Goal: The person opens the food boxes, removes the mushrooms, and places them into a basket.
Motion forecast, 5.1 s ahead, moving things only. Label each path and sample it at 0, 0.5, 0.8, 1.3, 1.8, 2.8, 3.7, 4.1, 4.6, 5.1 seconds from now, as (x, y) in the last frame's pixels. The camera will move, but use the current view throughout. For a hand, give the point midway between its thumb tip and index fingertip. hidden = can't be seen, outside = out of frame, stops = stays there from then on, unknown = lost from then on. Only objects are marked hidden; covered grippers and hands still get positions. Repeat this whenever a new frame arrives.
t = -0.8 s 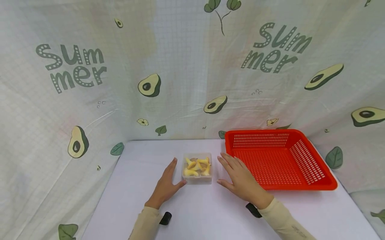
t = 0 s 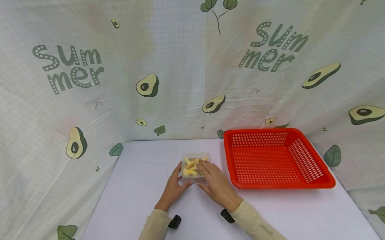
clear plastic food box lid: (196, 165) (196, 165) (196, 165) (196, 165) (196, 165) (196, 163) (196, 154) (196, 149) stops
right hand: (198, 177) (194, 176) (194, 174) (194, 175) (194, 175) (193, 171) (193, 158) (197, 149) (199, 144) (201, 143)

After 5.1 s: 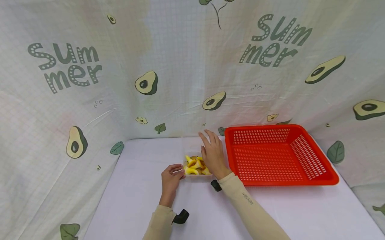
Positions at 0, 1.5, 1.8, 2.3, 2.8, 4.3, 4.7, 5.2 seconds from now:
yellow mushroom: (191, 161) (191, 161) (191, 161) (189, 161) (189, 161) (213, 151) (230, 146) (239, 142)
right hand: (201, 141) (196, 152) (193, 165) (191, 165) (189, 167) (219, 160) (237, 154) (245, 149)

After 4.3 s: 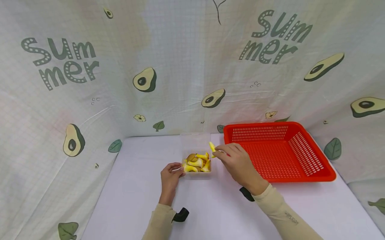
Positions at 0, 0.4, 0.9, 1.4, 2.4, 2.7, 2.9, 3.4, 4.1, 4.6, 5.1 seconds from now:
yellow mushroom: (213, 149) (230, 144) (238, 140) (238, 141) (238, 148) (237, 150) (238, 149) (243, 147) stops
right hand: (218, 158) (236, 152) (244, 147) (244, 148) (244, 154) (244, 156) (244, 156) (237, 147) (211, 162) (202, 163) (197, 164)

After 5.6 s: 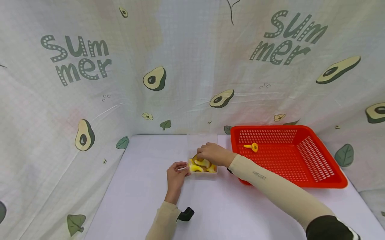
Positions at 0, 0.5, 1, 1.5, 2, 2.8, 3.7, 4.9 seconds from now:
yellow mushroom: (202, 163) (201, 164) (200, 164) (200, 156) (218, 149) (250, 145) (264, 150) (261, 157)
right hand: (200, 163) (202, 166) (202, 166) (208, 159) (226, 153) (258, 150) (272, 154) (272, 155)

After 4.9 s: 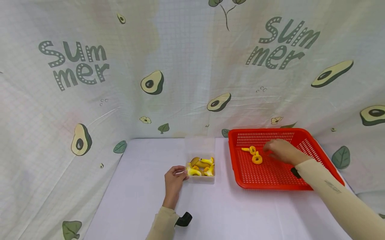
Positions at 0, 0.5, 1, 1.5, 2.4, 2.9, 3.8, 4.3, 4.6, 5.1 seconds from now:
right hand: (269, 157) (256, 154) (232, 157) (213, 168) (195, 173) (190, 174) (190, 173) (192, 173) (194, 173) (195, 171)

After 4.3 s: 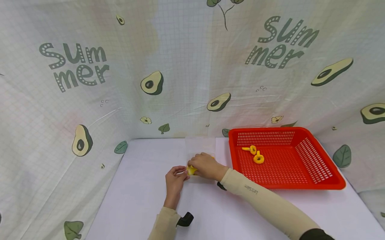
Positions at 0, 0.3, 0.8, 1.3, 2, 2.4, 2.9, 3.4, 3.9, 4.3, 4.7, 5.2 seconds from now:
yellow mushroom: (192, 170) (192, 170) (192, 168) (194, 164) (213, 154) (227, 152) (241, 150) (246, 156) (247, 163) (247, 167) stops
right hand: (192, 173) (195, 173) (196, 171) (197, 165) (216, 156) (232, 154) (246, 153) (250, 158) (249, 165) (249, 168) stops

